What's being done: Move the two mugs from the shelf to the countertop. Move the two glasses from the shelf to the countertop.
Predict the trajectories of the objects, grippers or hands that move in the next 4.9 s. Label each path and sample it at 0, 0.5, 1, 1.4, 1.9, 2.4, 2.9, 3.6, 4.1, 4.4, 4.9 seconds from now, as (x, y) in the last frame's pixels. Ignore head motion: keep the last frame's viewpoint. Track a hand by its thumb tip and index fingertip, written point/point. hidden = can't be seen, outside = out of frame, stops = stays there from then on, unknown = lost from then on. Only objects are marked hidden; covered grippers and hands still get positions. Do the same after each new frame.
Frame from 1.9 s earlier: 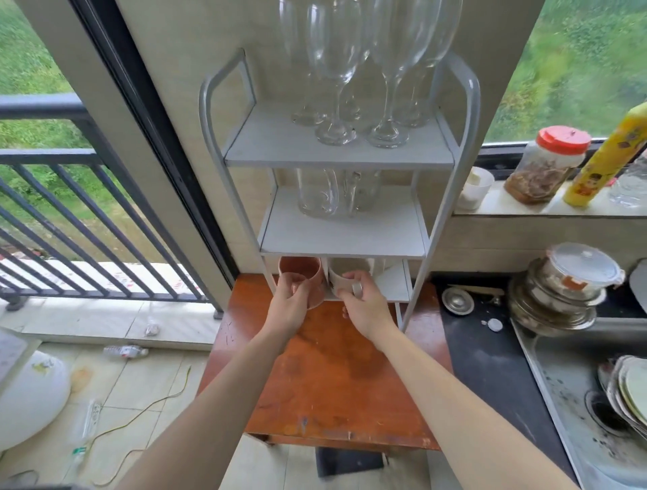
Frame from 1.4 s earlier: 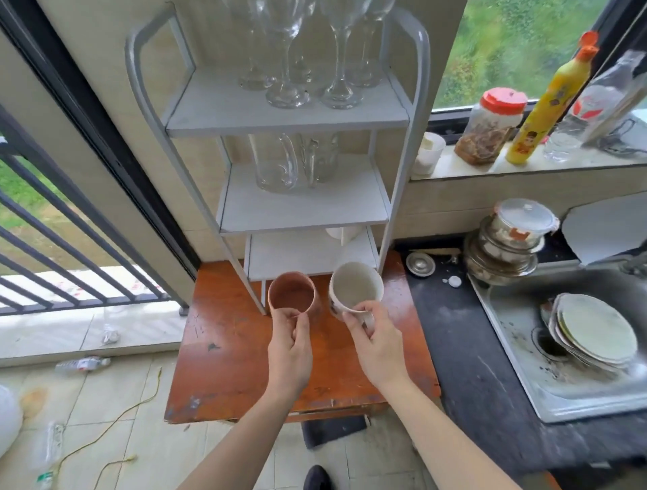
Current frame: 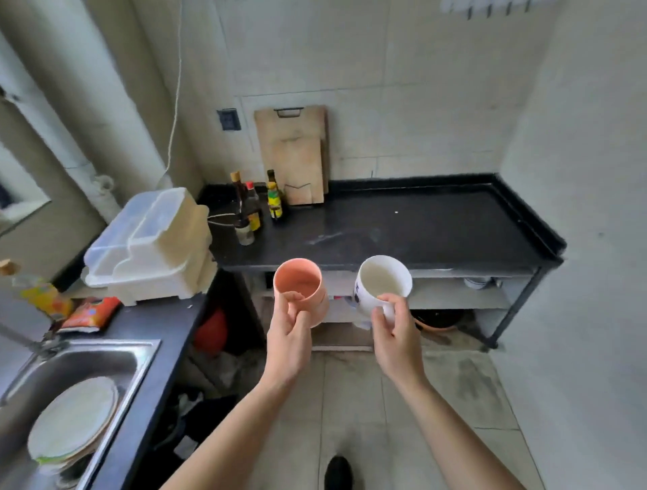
pink ceramic mug: (300, 288) (413, 194) (466, 184) (468, 182) (464, 180) stops
white mug with dark print: (383, 285) (467, 207) (506, 188) (502, 186) (490, 180) stops
left hand: (306, 313)/(310, 295) (416, 205)/(419, 190) (468, 190)/(471, 181) (479, 184)/(473, 182) (471, 182)/(468, 180) (468, 177)/(469, 181) (462, 160)/(455, 159) (383, 150)/(357, 145) (253, 343)/(170, 370) outside unknown
right hand: (377, 312)/(375, 305) (462, 220)/(462, 216) (503, 190)/(503, 189) (499, 188)/(502, 185) (487, 183)/(489, 180) (486, 182)/(488, 180) (488, 165)/(494, 157) (398, 147)/(393, 128) (257, 268)/(224, 229) (79, 485)/(5, 437) outside

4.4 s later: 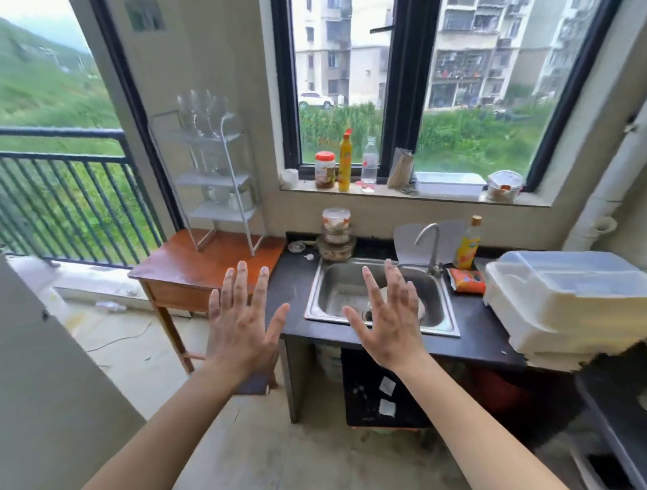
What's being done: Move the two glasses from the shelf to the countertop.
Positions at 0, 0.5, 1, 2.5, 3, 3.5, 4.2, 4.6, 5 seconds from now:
ribbed glass mug: hidden hidden (217, 182) (198, 205) (212, 226) (310, 264) outside outside hidden
cream ceramic mug: (241, 199) (241, 199) (241, 199) (223, 206) (242, 232) (349, 297) outside hidden hidden
left hand: (282, 305)/(260, 268) (233, 239)/(215, 221) (203, 217)/(189, 208) (193, 210)/(196, 220) (204, 231)/(208, 239) (300, 270)/(298, 282) outside outside unknown
right hand: (348, 309)/(367, 271) (285, 236)/(299, 215) (232, 219)/(241, 205) (214, 210)/(212, 219) (236, 238)/(228, 241) (334, 307)/(319, 316) outside unknown

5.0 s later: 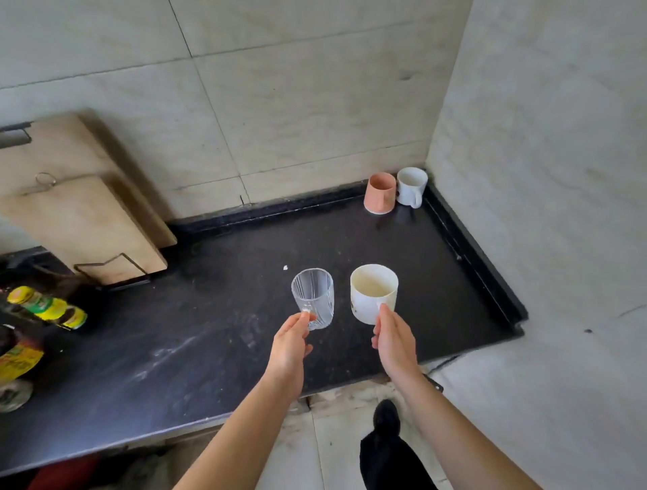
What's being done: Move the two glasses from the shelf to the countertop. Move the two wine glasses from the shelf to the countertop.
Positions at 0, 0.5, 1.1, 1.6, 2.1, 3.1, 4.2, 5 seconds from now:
ribbed glass mug: (313, 297) (325, 240) (322, 202) stops
cream ceramic mug: (373, 293) (366, 231) (352, 196) stops
left hand: (305, 314)/(320, 318) (326, 246)/(335, 247) (326, 208)/(332, 207) (320, 198)/(314, 197) (176, 50)/(144, 29) unknown
right hand: (384, 305)/(379, 332) (369, 238)/(366, 252) (360, 211)/(352, 216) (356, 200)/(359, 198) (255, 50)/(265, 24) unknown

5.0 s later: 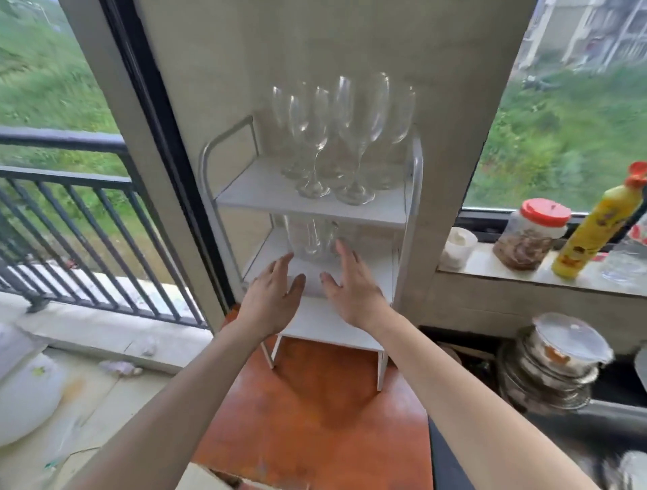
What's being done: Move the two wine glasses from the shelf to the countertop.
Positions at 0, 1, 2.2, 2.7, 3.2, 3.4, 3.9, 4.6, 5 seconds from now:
tall smooth glass mug: (306, 237) (297, 247) outside hidden hidden hidden hidden hidden hidden
square-patterned glass mug: (346, 235) (344, 250) hidden hidden hidden hidden hidden hidden hidden
left hand: (301, 275)/(289, 253) (294, 258)/(305, 258) outside unknown
right hand: (323, 273)/(336, 236) (337, 269)/(332, 282) unknown

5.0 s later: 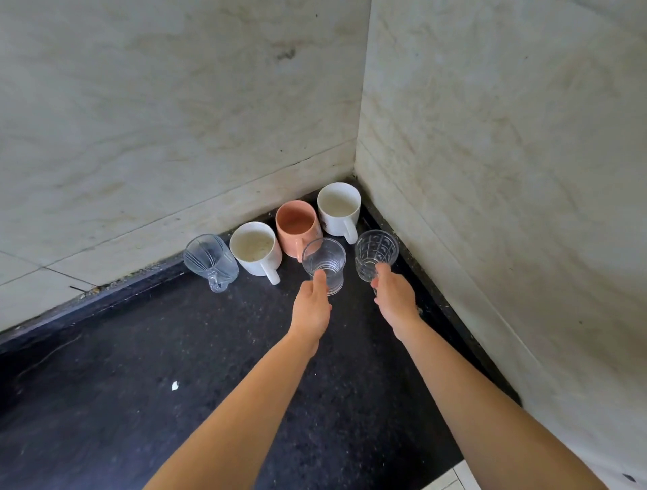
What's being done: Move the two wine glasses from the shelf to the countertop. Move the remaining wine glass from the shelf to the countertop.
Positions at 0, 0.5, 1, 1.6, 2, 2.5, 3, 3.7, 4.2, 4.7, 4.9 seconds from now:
left hand: (318, 270)/(328, 287) (231, 249)/(211, 230) unknown
right hand: (381, 263)/(368, 284) (350, 219)/(372, 201) unknown

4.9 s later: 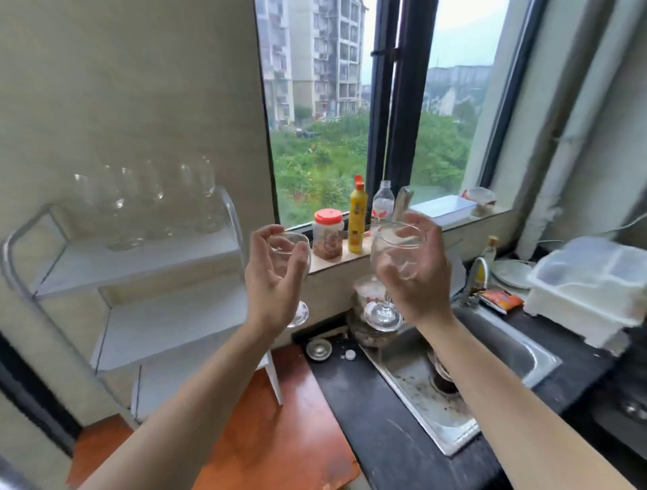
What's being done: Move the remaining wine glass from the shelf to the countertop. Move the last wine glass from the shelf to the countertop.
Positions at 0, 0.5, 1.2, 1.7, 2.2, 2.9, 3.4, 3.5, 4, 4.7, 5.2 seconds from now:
slim wine glass: (289, 265) outside outside outside outside outside outside outside hidden hidden hidden
large round wine glass: (395, 263) outside outside hidden outside outside outside outside outside hidden hidden
left hand: (303, 243)/(286, 231) outside outside outside outside outside outside outside outside outside outside
right hand: (383, 253)/(403, 216) outside unknown

